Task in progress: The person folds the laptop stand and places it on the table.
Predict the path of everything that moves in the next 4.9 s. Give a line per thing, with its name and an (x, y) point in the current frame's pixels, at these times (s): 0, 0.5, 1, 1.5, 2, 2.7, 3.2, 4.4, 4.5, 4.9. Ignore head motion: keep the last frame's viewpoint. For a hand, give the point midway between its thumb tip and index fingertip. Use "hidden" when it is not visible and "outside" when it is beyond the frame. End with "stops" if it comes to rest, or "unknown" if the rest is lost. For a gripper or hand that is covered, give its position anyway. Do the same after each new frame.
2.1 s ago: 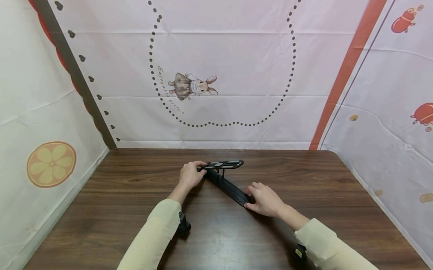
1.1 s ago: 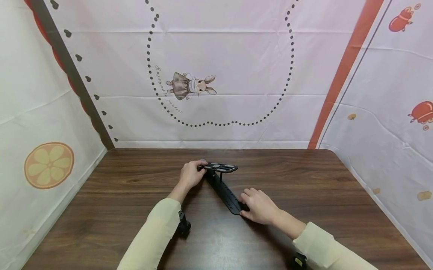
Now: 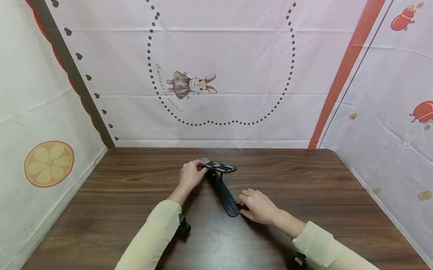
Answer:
left hand: (204, 167) (207, 165) (210, 165) (211, 164) (214, 162) (217, 162) (216, 162) (213, 167) (212, 168) (214, 171)
right hand: (236, 209) (234, 211) (230, 208) (229, 208) (229, 209) (227, 209) (225, 209) (231, 193) (232, 190) (232, 180)

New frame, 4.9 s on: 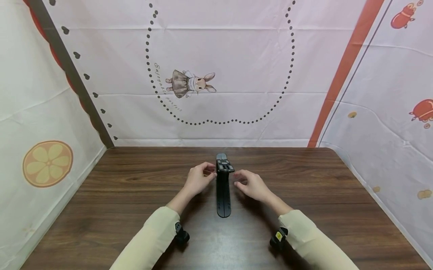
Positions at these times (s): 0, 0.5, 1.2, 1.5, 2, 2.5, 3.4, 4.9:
right hand: (232, 179) (226, 175) (227, 175) (227, 175) (226, 172) (226, 171) (227, 168) (228, 166)

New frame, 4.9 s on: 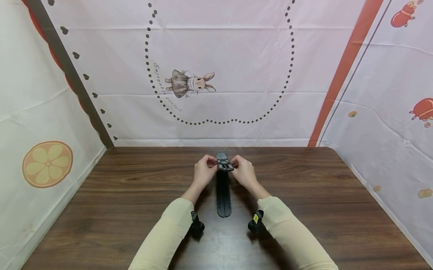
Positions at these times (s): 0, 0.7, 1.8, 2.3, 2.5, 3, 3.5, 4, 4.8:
left hand: (215, 164) (216, 164) (215, 170) (216, 172) (216, 173) (215, 176) (215, 177) stops
right hand: (228, 166) (227, 164) (225, 170) (225, 173) (225, 174) (226, 176) (226, 177) stops

